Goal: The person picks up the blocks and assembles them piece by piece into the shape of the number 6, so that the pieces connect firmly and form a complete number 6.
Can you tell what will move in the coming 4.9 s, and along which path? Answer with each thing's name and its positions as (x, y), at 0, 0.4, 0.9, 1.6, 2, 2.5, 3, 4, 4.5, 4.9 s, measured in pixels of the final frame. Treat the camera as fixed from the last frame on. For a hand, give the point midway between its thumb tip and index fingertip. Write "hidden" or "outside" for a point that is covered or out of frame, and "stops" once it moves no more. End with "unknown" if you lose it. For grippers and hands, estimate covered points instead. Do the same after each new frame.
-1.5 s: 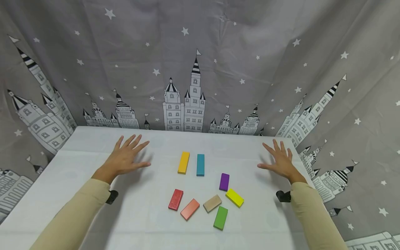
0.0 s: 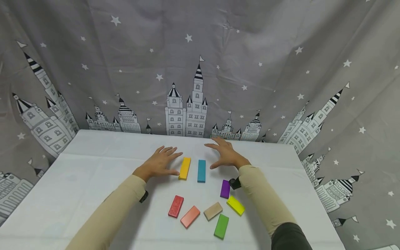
teal block: (201, 171) (201, 171) (201, 172) (201, 172) (202, 171) (202, 170) (203, 164) (197, 152) (193, 151) (192, 150)
left hand: (174, 163) (178, 167) (179, 170) stops
right hand: (200, 156) (194, 164) (193, 170) (194, 170) (194, 170) (196, 167) (198, 162) (193, 151) (189, 149) (189, 148)

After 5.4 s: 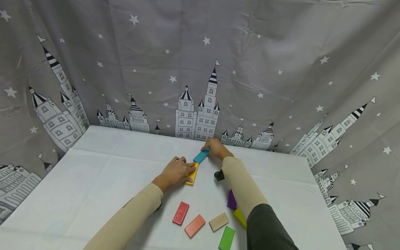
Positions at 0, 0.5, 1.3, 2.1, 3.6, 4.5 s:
purple block: (232, 200) (232, 200) (232, 200) (232, 200) (231, 198) (223, 196)
right hand: (197, 153) (198, 153) (203, 154) (217, 175) (225, 193) (218, 193)

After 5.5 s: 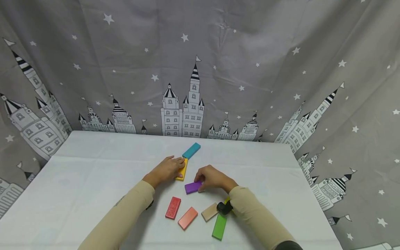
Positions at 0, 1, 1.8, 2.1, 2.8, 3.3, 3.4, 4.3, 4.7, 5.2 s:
natural wood block: (210, 212) (210, 212) (210, 212) (210, 212) (210, 212) (210, 212) (210, 212) (210, 211) (211, 200) (208, 188)
right hand: (189, 186) (183, 186) (184, 184) (184, 184) (184, 183) (198, 196) (200, 201) (202, 211) (203, 200) (201, 188)

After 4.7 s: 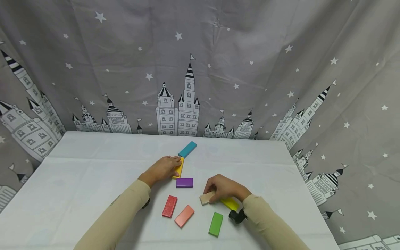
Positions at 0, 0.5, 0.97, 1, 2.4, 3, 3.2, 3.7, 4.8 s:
natural wood block: (208, 198) (205, 186) (202, 181) stops
right hand: (199, 198) (197, 187) (194, 181) (194, 181) (192, 181) (207, 185) (211, 191) (218, 200) (220, 203)

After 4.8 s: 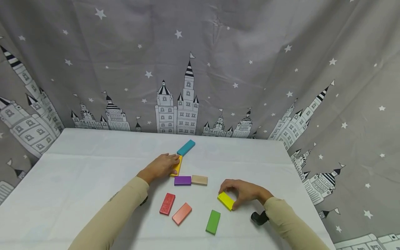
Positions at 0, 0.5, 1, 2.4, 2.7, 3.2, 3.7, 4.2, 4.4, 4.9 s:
lemon-yellow block: (226, 201) (220, 196) (217, 190) (213, 187) (213, 188) (214, 184) stops
right hand: (217, 201) (212, 195) (207, 190) (204, 187) (204, 188) (206, 190) (204, 211) (203, 227) (203, 227) (197, 222)

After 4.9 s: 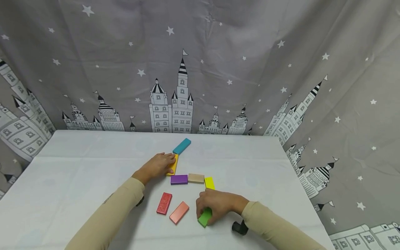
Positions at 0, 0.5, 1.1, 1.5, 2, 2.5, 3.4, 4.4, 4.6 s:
green block: (206, 217) (200, 208) (200, 202) (200, 200) (200, 200) (200, 200) hidden hidden hidden
right hand: (194, 220) (189, 211) (188, 204) (188, 202) (188, 202) (188, 202) (168, 215) (164, 217) (164, 215)

